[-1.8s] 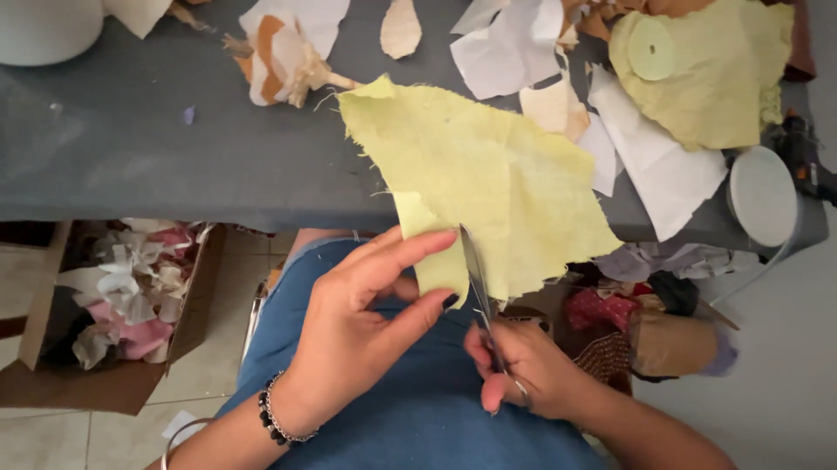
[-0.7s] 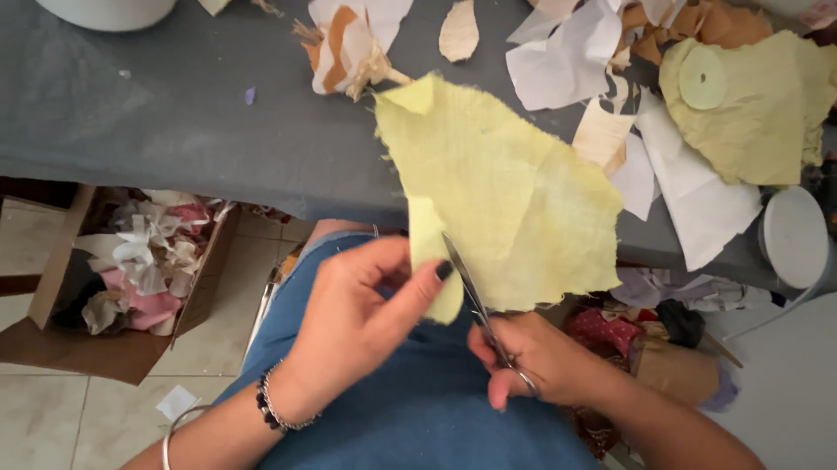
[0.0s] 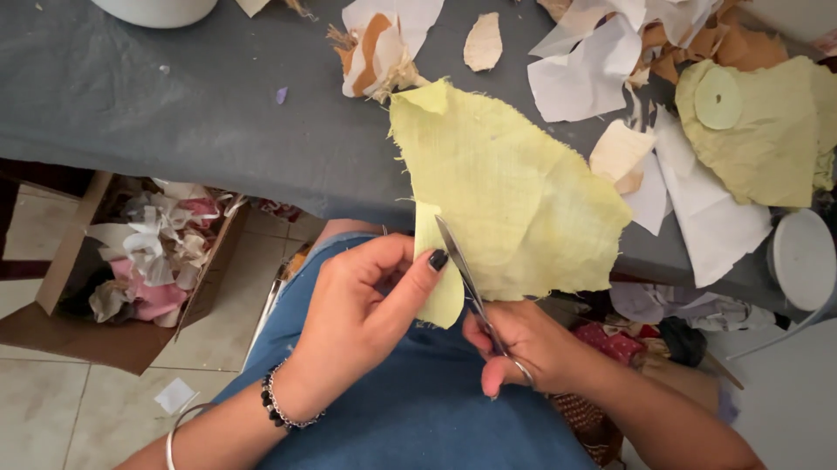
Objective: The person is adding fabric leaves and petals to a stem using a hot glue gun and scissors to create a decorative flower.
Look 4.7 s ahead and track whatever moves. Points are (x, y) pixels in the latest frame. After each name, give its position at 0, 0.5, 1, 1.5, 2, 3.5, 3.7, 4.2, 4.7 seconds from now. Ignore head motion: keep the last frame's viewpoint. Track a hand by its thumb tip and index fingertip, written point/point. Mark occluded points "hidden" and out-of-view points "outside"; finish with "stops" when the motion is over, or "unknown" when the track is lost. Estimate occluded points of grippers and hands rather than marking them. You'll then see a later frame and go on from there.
metal scissors: (475, 300) (477, 300) (638, 237) outside outside outside outside (829, 195) outside
light yellow-green fabric sheet: (513, 196) (512, 192) (603, 161) (801, 181) (785, 201) (828, 204) (811, 201) (817, 208) (776, 200)
left hand: (436, 258)/(412, 300) (440, 252)/(434, 278) (641, 182)/(632, 188) outside outside outside outside outside outside
right hand: (496, 379)/(489, 348) (481, 376)/(485, 344) (688, 389)/(596, 344) outside/(810, 305) outside/(786, 282) outside/(773, 279) (834, 347)/(745, 270) (756, 310)/(720, 261) outside/(774, 258)

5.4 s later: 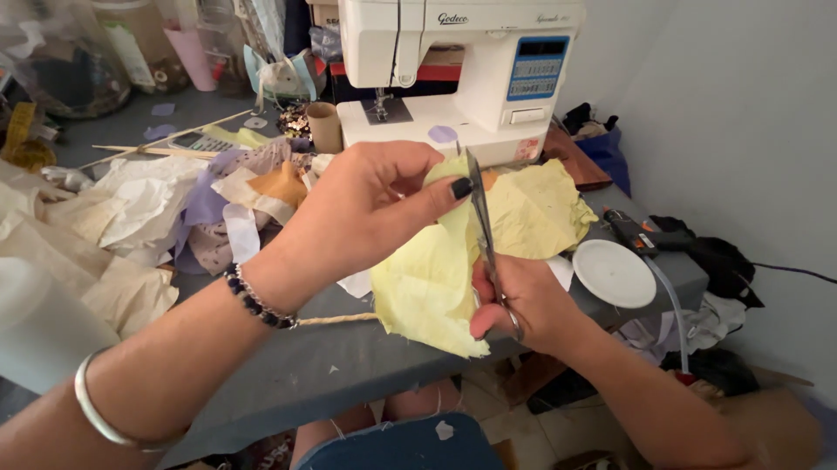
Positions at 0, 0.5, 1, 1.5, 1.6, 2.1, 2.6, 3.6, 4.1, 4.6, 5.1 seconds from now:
metal scissors: (485, 243) (497, 222) (503, 208) (511, 185) (512, 179) (505, 189) (501, 193) (502, 193) (490, 200) (467, 213) (455, 209)
light yellow-green fabric sheet: (426, 285) (435, 284) (442, 278) (452, 264) (451, 272) (460, 303) stops
green fabric leaf: hidden hidden hidden hidden hidden (467, 162) (464, 164) (460, 128) (443, 132) (415, 144) (408, 136)
left hand: (461, 185)/(428, 217) (484, 181)/(477, 198) (489, 170)/(466, 193) (499, 124)/(481, 153) (497, 123)/(478, 147) (489, 149)/(469, 171) (481, 156)/(454, 176) (467, 143)/(444, 165) (445, 151)/(397, 154) (427, 162)/(400, 177) (425, 149)/(414, 173)
right hand: (483, 326)/(492, 300) (503, 305)/(491, 282) (503, 293)/(510, 270) (496, 260)/(515, 245) (491, 255)/(516, 244) (504, 261)/(501, 242) (486, 263)/(511, 248) (485, 265)/(509, 251) (468, 272)/(500, 261) (458, 286)/(481, 274) (460, 283)/(457, 273)

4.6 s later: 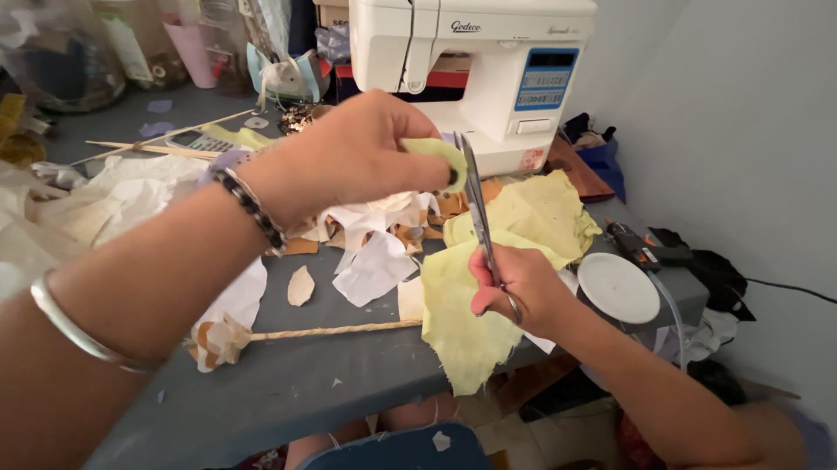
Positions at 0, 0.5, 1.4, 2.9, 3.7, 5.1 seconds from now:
metal scissors: (479, 225) (471, 222) (478, 215) (391, 254) stops
green fabric leaf: (438, 157) (430, 148) (446, 161) (346, 234) (347, 239) (257, 378)
left hand: (448, 175)/(421, 190) (446, 162)/(434, 185) (457, 175)/(456, 194) (343, 251)/(349, 205) (334, 245)/(339, 215) (226, 385)/(240, 375)
right hand: (471, 301)/(491, 287) (480, 300)/(469, 287) (477, 286)/(474, 275) (354, 249)/(358, 207) (352, 248)/(350, 218) (266, 407)/(262, 385)

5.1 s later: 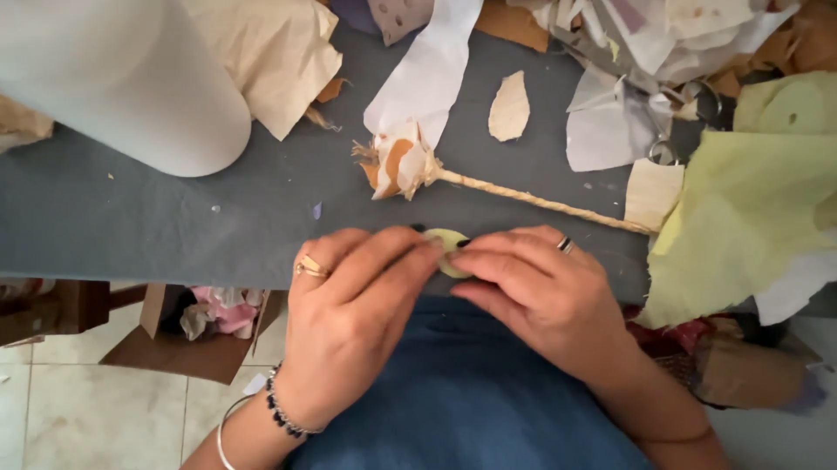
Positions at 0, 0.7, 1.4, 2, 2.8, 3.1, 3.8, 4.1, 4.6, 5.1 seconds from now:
green fabric leaf: (447, 251) (459, 265) (452, 274) (456, 263) (476, 288) (503, 307) (495, 354) (490, 343) (494, 322) (496, 311)
green fabric leaf: hidden hidden (444, 257) (507, 219) stops
left hand: (418, 258)/(435, 247) (429, 271)/(449, 263) (451, 298)/(443, 285) (466, 307)/(460, 293) (456, 283)/(458, 267) (462, 336)/(455, 332) (474, 345)/(487, 321) (466, 336)/(476, 312) unknown
right hand: (451, 292)/(452, 264) (485, 271)/(474, 264) (483, 268)/(478, 263) (539, 249)/(537, 235) (481, 304)/(483, 285) (521, 326)/(514, 313) (511, 354)/(509, 364) (499, 370)/(524, 359) (620, 414)/(573, 387) outside

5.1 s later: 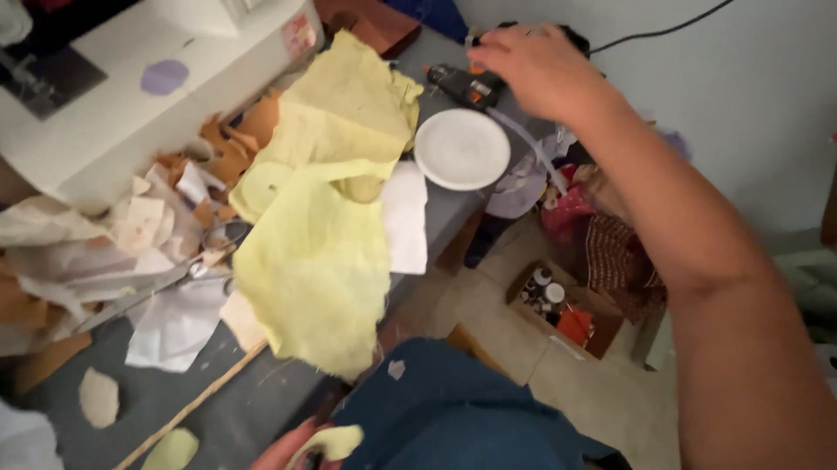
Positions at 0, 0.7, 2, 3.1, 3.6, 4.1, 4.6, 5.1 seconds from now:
green fabric leaf: (330, 443) (484, 224) (512, 217) (480, 228) (324, 424) outside outside outside
black hot glue gun: (473, 84) (646, 130) (608, 224) (600, 218) (478, 76) (473, 73) stops
fabric flower on a stem: (150, 441) (150, 441) (150, 441) (150, 441) (150, 441) (150, 441) (95, 454) outside
left hand: (310, 451)/(325, 421) (469, 235)/(469, 206) (490, 225)/(499, 203) (455, 238)/(467, 213) (296, 447)/(306, 420) outside outside outside
right hand: (529, 76)/(469, 51) (621, 126)/(616, 108) (591, 269)/(598, 207) (585, 241)/(597, 203) (508, 105)/(464, 60) (369, 239)/(344, 238) (170, 425)/(164, 421) outside

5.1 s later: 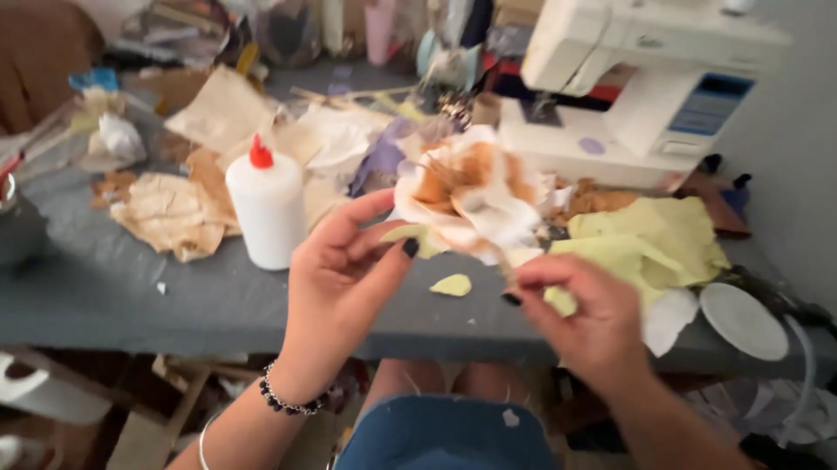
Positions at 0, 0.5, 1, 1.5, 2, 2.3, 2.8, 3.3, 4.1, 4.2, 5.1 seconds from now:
green fabric leaf: (416, 239) (536, 269) (521, 262) (491, 271) (461, 276) (445, 293) (443, 305) (430, 294) (425, 306) (418, 308) (393, 326)
fabric flower on a stem: (468, 196) (513, 211) (524, 200) (481, 220) (445, 226) (426, 243) (430, 254) (399, 251) (403, 265) (396, 266) (363, 288)
left hand: (406, 251)/(396, 200) (522, 265)/(530, 219) (501, 277)/(502, 212) (494, 289)/(483, 242) (468, 301)/(436, 237) (458, 315)/(469, 305) (464, 318)/(479, 282) (449, 311)/(450, 302) (409, 299)/(412, 291) (397, 299)/(400, 291) (411, 348)/(419, 332)
right hand: (519, 292)/(521, 280) (540, 302)/(541, 287) (536, 311)/(530, 302) (506, 321)/(506, 311) (496, 332)/(494, 323) (486, 351)/(481, 339) (482, 357)/(478, 349) (471, 349)/(468, 340) (462, 339)/(462, 331) (460, 342)/(458, 332) (455, 366)/(447, 358)

